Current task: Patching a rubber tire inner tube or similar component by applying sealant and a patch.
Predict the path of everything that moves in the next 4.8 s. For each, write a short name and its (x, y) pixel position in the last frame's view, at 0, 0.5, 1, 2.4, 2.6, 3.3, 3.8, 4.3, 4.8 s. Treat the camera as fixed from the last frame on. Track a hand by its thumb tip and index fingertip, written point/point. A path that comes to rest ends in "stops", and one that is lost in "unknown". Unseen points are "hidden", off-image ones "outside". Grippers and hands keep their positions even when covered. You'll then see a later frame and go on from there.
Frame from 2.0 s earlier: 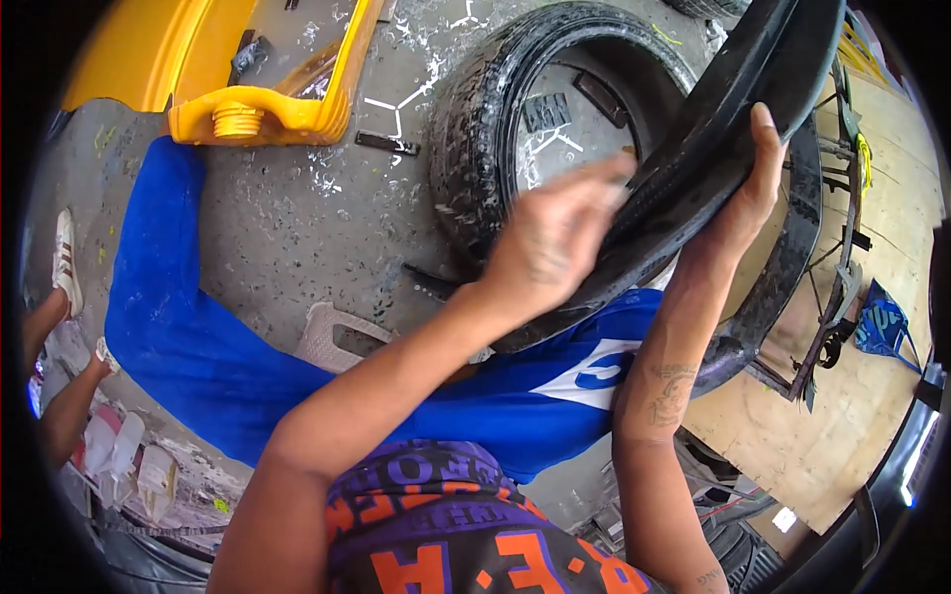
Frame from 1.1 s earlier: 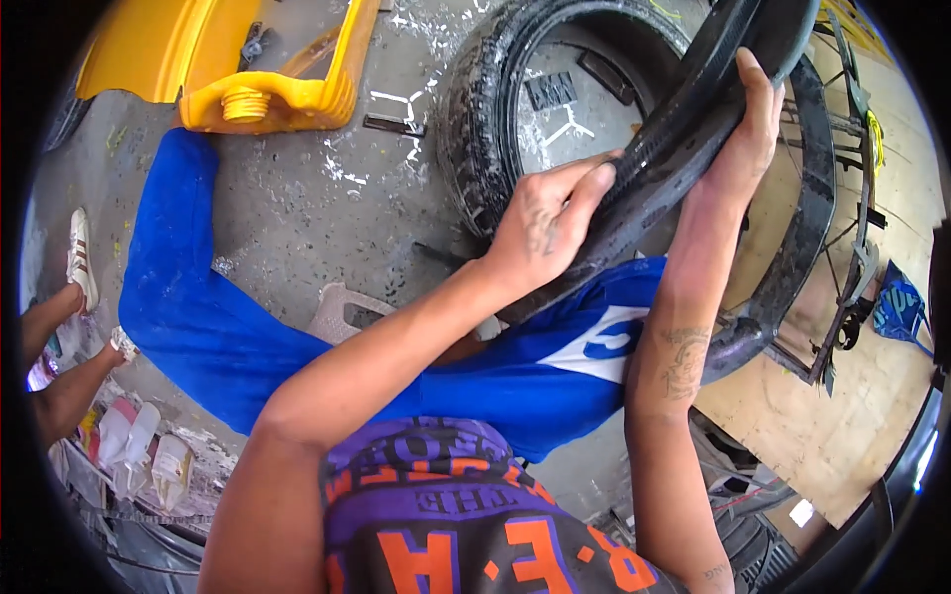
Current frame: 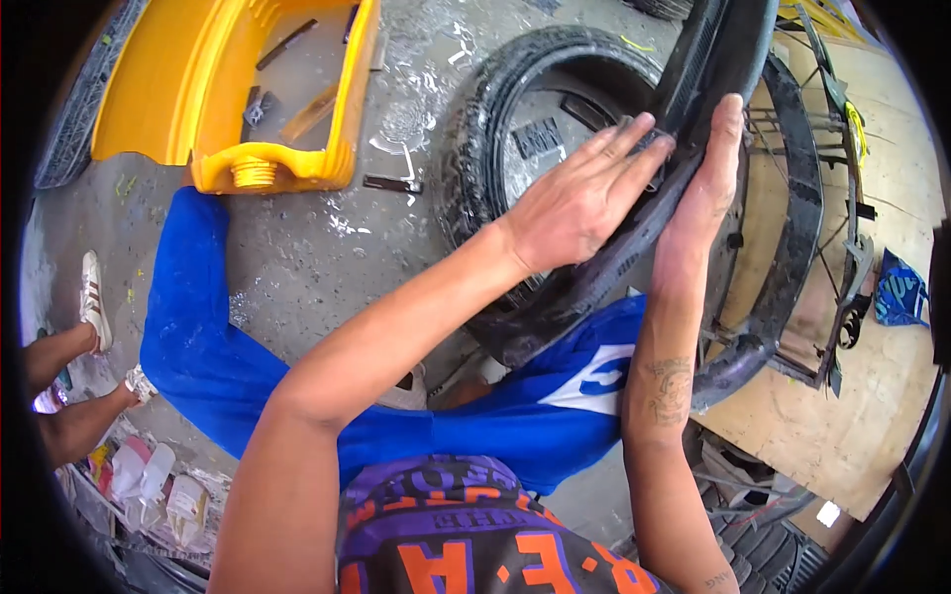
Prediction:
long black carbon-fiber car spoiler: (681, 148) (668, 149) (666, 140) (697, 101) (680, 127) (677, 165) (677, 140) (671, 156) (658, 172)
small dark piece of sandpaper: (651, 137) hidden hidden hidden hidden hidden hidden hidden (475, 238)
left hand: (610, 204)/(649, 158) (589, 220)/(631, 177) (615, 209)/(652, 156) (638, 138)/(676, 95) (597, 21)/outside (396, 28)/(408, 15) (599, 254)/(607, 203) (561, 282)/(587, 237) (481, 248)/(492, 229)
right hand: (726, 99)/(701, 85) (719, 95)/(708, 80) (720, 94)/(705, 80) (725, 107)/(698, 84) (723, 115)/(688, 96) (748, 114)/(706, 96) (731, 97)/(691, 89) (733, 97)/(694, 84) (740, 92)/(697, 73)

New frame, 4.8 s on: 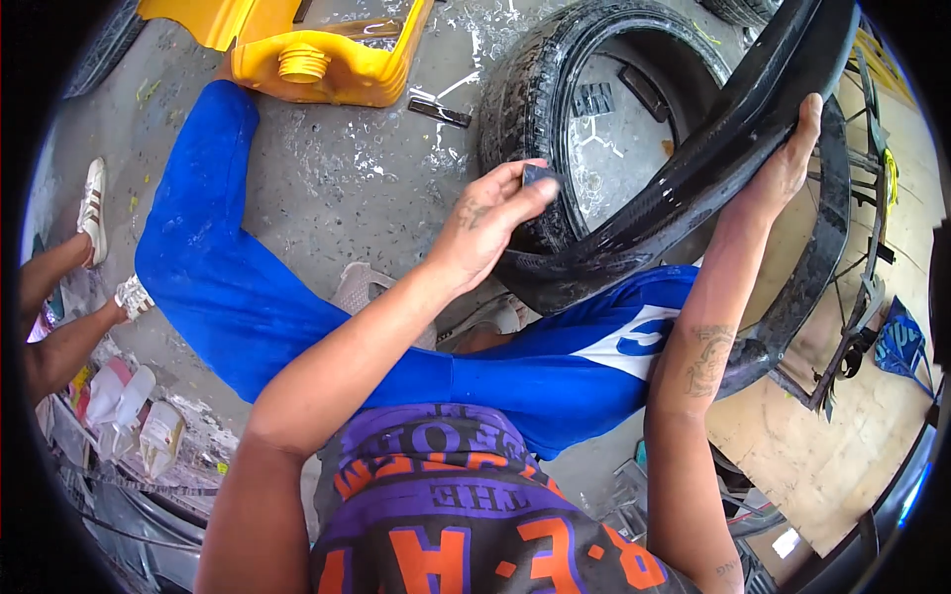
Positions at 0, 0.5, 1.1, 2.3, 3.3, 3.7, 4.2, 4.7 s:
long black carbon-fiber car spoiler: (728, 156) (738, 153) (740, 149) (737, 154) (742, 150) (733, 150) (763, 172) (738, 168)
small dark piece of sandpaper: (536, 177) (635, 211) (665, 191) hidden hidden hidden hidden hidden
left hand: (543, 188)/(553, 173) (616, 238)/(629, 207) (642, 218)/(655, 186) (645, 221)/(659, 183) (641, 219)/(661, 182) (649, 132)/(657, 112) outside outside
right hand: (817, 106)/(779, 78) (818, 112)/(782, 83) (820, 112)/(783, 87) (817, 111)/(780, 82) (819, 110)/(781, 83) (813, 110)/(771, 79) (838, 149)/(817, 126) (830, 114)/(781, 78)

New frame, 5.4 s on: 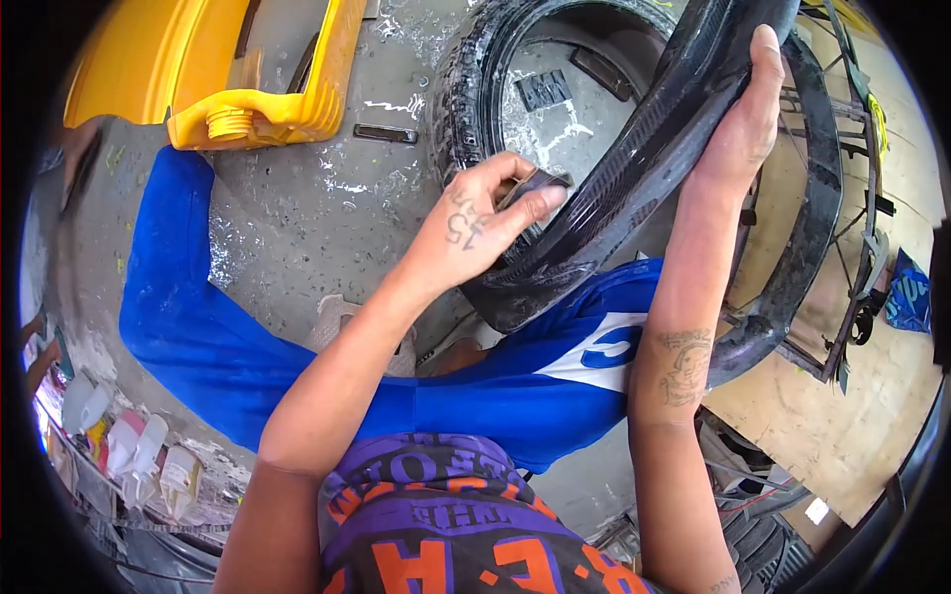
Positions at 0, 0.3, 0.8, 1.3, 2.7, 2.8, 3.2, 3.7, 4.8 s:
long black carbon-fiber car spoiler: (672, 126) (671, 131) (673, 134) (677, 114) (688, 96) (686, 101) (688, 86) (704, 92) (694, 105)
small dark piece of sandpaper: (538, 187) (555, 203) (554, 217) (606, 67) (689, 28) (688, 26) (645, 106) (585, 208) (537, 212)
left hand: (556, 200)/(545, 195) (580, 204)/(565, 194) (590, 195)/(563, 199) (636, 82)/(612, 72) (692, 53)/(683, 44) (688, 48)/(678, 39) (706, 33)/(691, 24) (592, 196)/(593, 193) (566, 200)/(552, 194)
right hand: (770, 42)/(732, 15) (775, 36)/(730, 9) (768, 34)/(728, 10) (759, 38)/(724, 17) (758, 47)/(741, 26) (753, 45)/(735, 23) (752, 54)/(738, 29) (769, 63)/(728, 37) (772, 52)/(736, 26)

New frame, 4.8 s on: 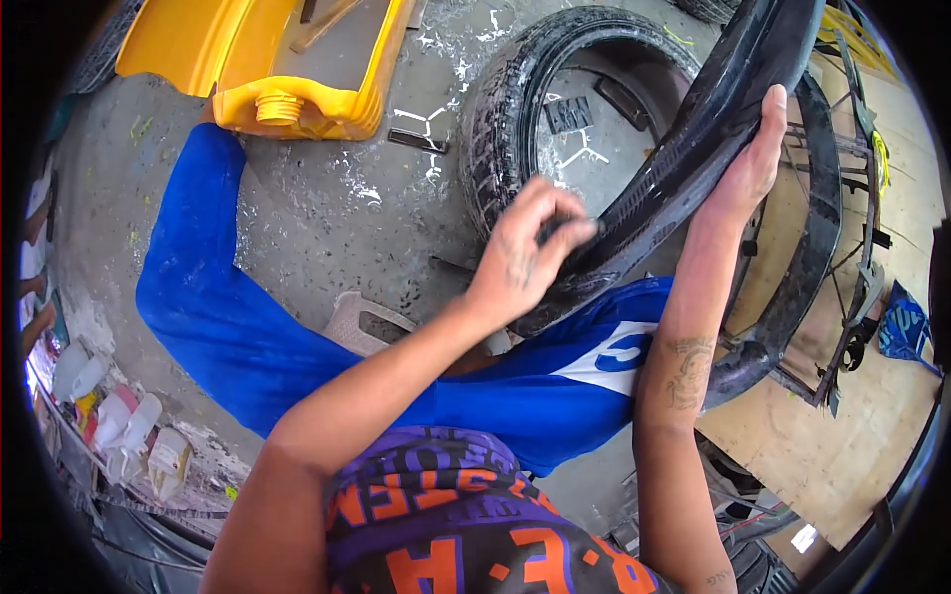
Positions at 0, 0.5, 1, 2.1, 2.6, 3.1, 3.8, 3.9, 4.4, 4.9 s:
long black carbon-fiber car spoiler: (706, 141) (691, 149) (706, 151) (687, 154) (689, 179) stops
small dark piece of sandpaper: (565, 229) (588, 195) (613, 193) hidden (444, 156) (448, 194) (442, 215) (441, 214) (437, 202) (431, 210)
left hand: (591, 219)/(579, 213) (604, 204)/(598, 199) (611, 209)/(604, 204) (381, 6)/(370, 5) (433, 119)/(434, 118) (433, 179)/(435, 174) (433, 202)/(426, 207) (436, 201)/(430, 207) (418, 184)/(428, 192) (433, 202)/(436, 196)
right hand: (778, 98)/(749, 72) (771, 92)/(738, 69) (783, 102)/(739, 76) (780, 96)/(739, 75) (502, 203)/(516, 161) (473, 197)/(463, 197) (466, 196)/(460, 190) (467, 196)/(462, 190) (450, 207)/(451, 201) (455, 209)/(451, 202)

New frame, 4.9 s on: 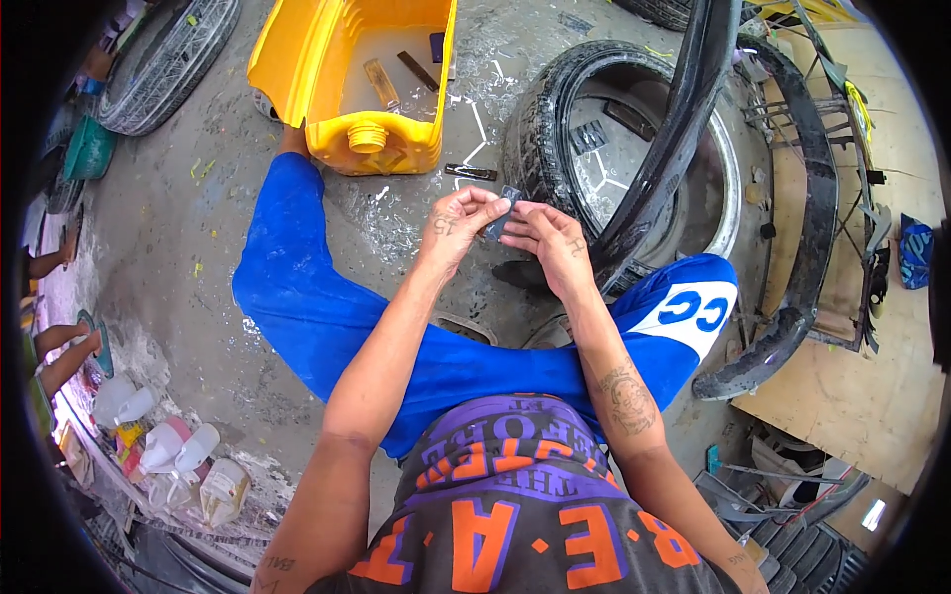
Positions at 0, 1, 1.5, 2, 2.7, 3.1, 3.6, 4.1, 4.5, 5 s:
long black carbon-fiber car spoiler: (679, 140) (679, 140) (679, 140) (679, 140) (679, 140) (679, 140) (682, 133) (696, 125) (653, 163) (645, 165)
small dark piece of sandpaper: (501, 212) (511, 204) (508, 203) (518, 210) (525, 212) (567, 181) (521, 124) (506, 89) (495, 62) (614, 227)
left hand: (503, 205)/(502, 202) (508, 204)/(505, 204) (493, 190)/(499, 199) (510, 206)/(510, 199) (514, 210)/(513, 200) (567, 191)/(561, 186) (526, 121)/(515, 122) (390, 91)/(389, 88) (494, 64)/(487, 65) (615, 230)/(605, 229)
right hand: (521, 207)/(514, 206) (525, 202)/(521, 196) (531, 200)/(525, 189) (542, 207)/(534, 186) (537, 206)/(534, 193) (619, 165)/(612, 147) (679, 105)/(701, 96) (672, 132)/(699, 115) (662, 109)/(692, 91) (653, 103)/(690, 84)

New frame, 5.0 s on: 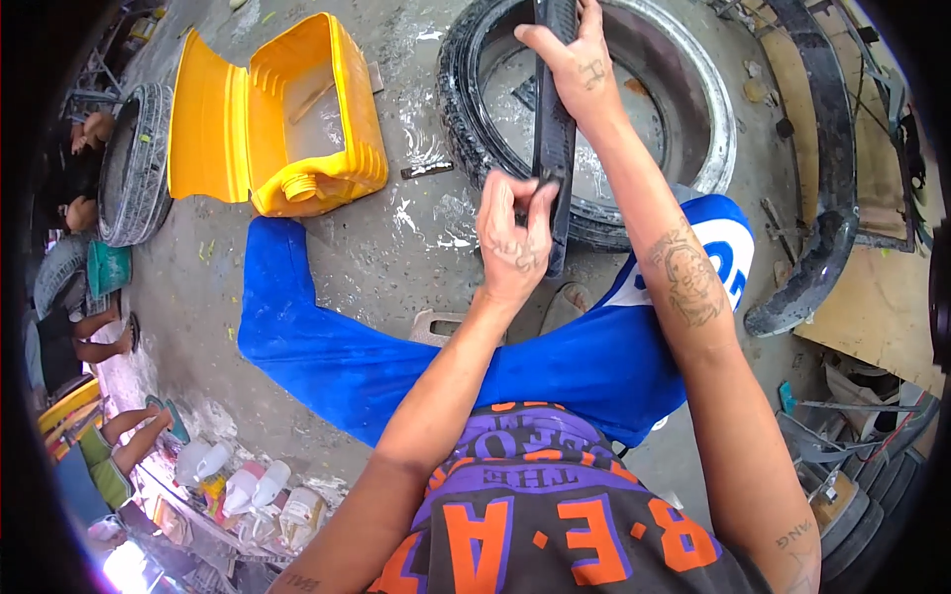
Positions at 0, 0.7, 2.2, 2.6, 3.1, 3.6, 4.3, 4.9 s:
long black carbon-fiber car spoiler: (554, 97) (548, 119) (541, 131) (544, 144) (546, 153) stops
small dark piece of sandpaper: (547, 181) (548, 169) (496, 151) (481, 175) (466, 200) (483, 209) (524, 225) (523, 218)
left hand: (550, 184)/(534, 188) (548, 177)/(535, 171) (507, 156)/(496, 156) (513, 142)/(500, 144) (483, 196)/(463, 186) (494, 195)/(494, 183) (510, 222)/(508, 212) (509, 227)/(515, 222)
right hand: (525, 24)/outside (520, 21)/outside outside outside (569, 151)/(585, 126) (563, 178)/(600, 134) (533, 246)/(526, 241) (531, 236)/(533, 218)

